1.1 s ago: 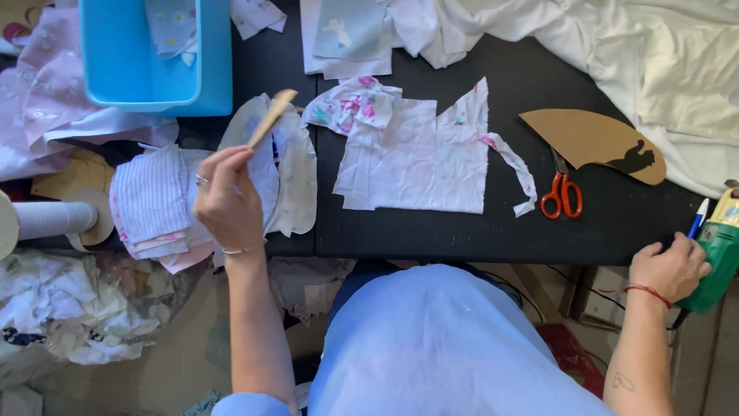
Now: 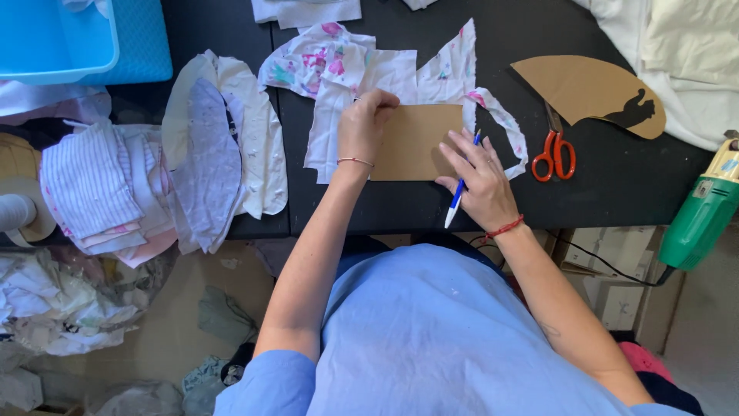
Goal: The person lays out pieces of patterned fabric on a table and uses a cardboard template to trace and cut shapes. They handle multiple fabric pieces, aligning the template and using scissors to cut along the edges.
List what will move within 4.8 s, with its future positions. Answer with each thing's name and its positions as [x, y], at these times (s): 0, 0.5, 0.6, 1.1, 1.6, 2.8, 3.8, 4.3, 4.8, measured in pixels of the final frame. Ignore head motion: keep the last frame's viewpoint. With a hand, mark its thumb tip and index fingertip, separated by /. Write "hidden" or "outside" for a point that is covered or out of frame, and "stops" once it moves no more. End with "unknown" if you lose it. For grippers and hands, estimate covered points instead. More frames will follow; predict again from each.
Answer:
rectangular cardboard template: [416, 142] [417, 141] [418, 141] [416, 142] [414, 140] [413, 141] [404, 142] [413, 122] [274, 103]
blue pen with white cap: [462, 183] [455, 181] [456, 181] [542, 134] [430, 97] [478, 152] [396, 85] [572, 155] [577, 167]
left hand: [389, 112]/[395, 105] [393, 108]/[398, 104] [399, 110]/[405, 107] [445, 170]/[448, 131] [444, 176]/[447, 130] [438, 149]/[454, 117] [423, 168]/[433, 145] [388, 157]/[398, 143] [309, 163]/[320, 121]
right hand: [435, 176]/[439, 146] [429, 182]/[433, 150] [429, 182]/[433, 152] [537, 111]/[497, 119] [405, 103]/[405, 93] [469, 146]/[467, 141] [375, 107]/[372, 103] [554, 156]/[572, 178] [687, 191]/outside

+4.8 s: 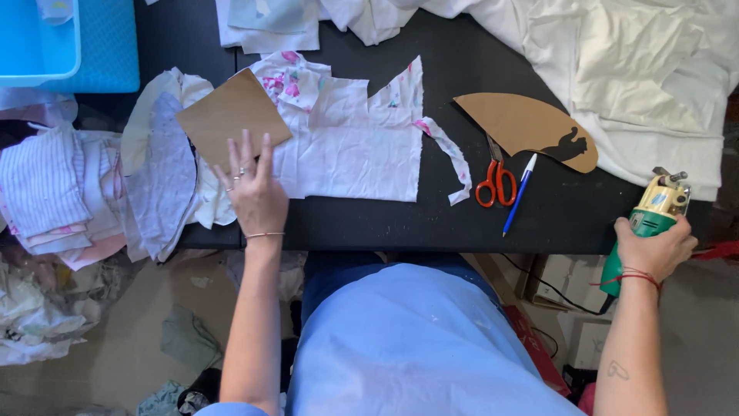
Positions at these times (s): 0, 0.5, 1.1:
green electric fabric cutter: [645, 233] [511, 291] [323, 256]
left hand: [259, 177]/[268, 138] [294, 188]/[303, 178] [286, 198]/[294, 189]
right hand: [623, 221]/[674, 221] [524, 283]/[494, 257] [292, 248]/[330, 239]

